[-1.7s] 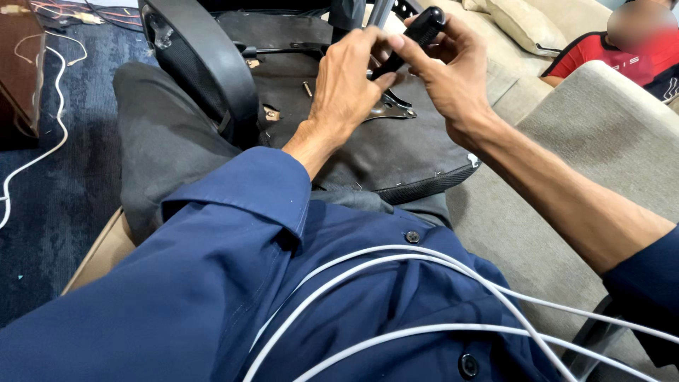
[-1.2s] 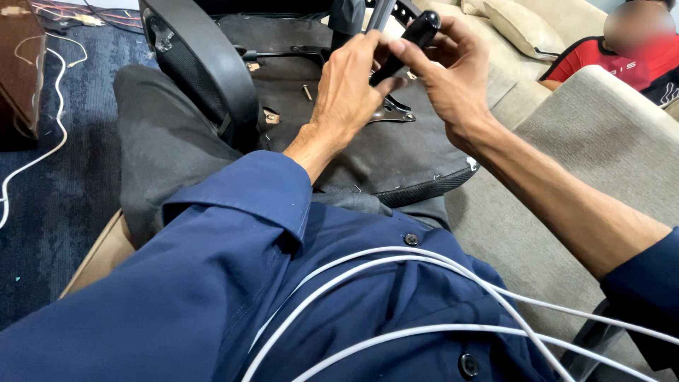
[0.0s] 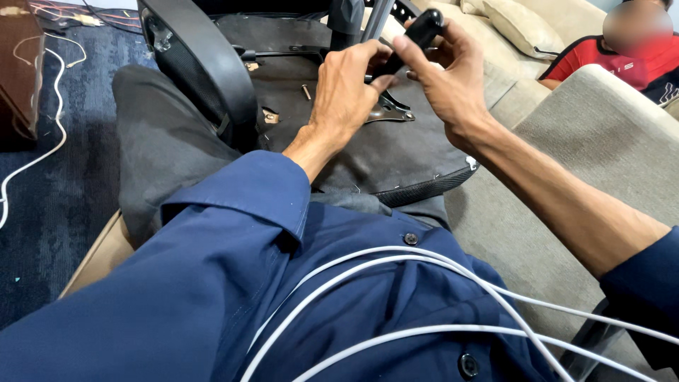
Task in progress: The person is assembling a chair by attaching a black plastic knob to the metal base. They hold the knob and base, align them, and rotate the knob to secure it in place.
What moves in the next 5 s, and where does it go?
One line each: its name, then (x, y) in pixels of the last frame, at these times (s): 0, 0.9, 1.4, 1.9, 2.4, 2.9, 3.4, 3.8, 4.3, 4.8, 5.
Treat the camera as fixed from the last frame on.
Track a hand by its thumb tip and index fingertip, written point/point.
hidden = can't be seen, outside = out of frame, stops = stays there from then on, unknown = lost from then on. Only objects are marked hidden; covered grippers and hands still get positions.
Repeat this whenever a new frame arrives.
right hand: (400, 47)/(408, 30) (406, 42)/(411, 21) (402, 39)/(407, 15) (406, 38)/(410, 10) (410, 45)/(411, 20) (408, 40)/(414, 14) (408, 42)/(414, 13) (398, 47)/(409, 33) (396, 46)/(409, 35) (398, 49)/(411, 33) (411, 36)/(417, 9)

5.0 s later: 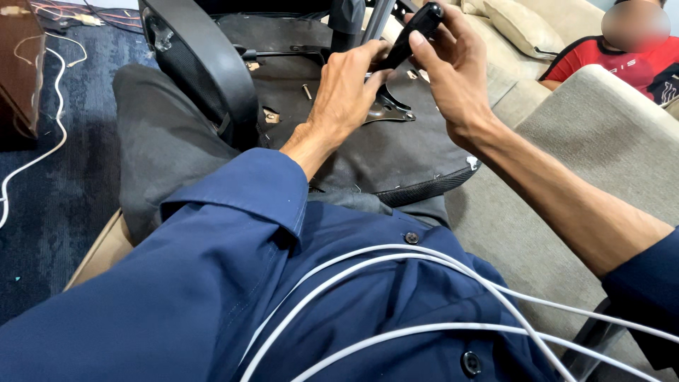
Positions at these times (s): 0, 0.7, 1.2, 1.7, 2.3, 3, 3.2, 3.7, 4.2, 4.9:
left hand: (391, 70)/(390, 45) (403, 78)/(393, 45) (404, 78)/(390, 41) (397, 70)/(387, 35) (396, 80)/(382, 46) (399, 65)/(394, 35) (408, 90)/(388, 46) (404, 76)/(390, 35) (406, 80)/(388, 38) (396, 72)/(387, 43)
right hand: (411, 36)/(417, 9) (400, 43)/(414, 19) (412, 32)/outside (414, 30)/outside (409, 31)/(420, 1) (424, 26)/outside (411, 33)/(420, 1) (403, 36)/(413, 2) (418, 27)/(424, 1) (421, 24)/outside

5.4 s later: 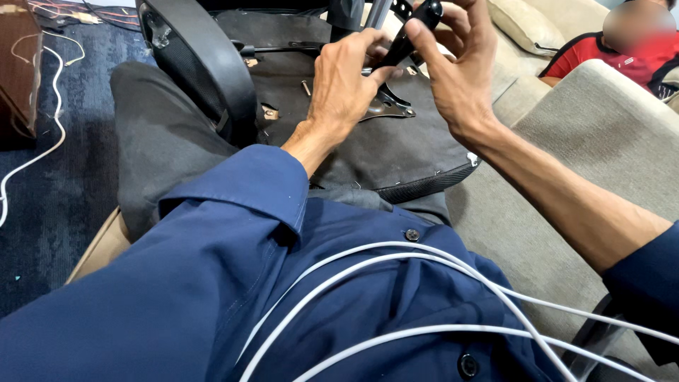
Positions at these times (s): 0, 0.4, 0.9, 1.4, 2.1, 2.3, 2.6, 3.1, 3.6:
right hand: (413, 30)/(431, 7) (404, 30)/(418, 10) (401, 33)/(421, 10) (402, 34)/(415, 7) (427, 29)/outside (412, 30)/outside (417, 27)/outside (418, 24)/outside (419, 24)/outside

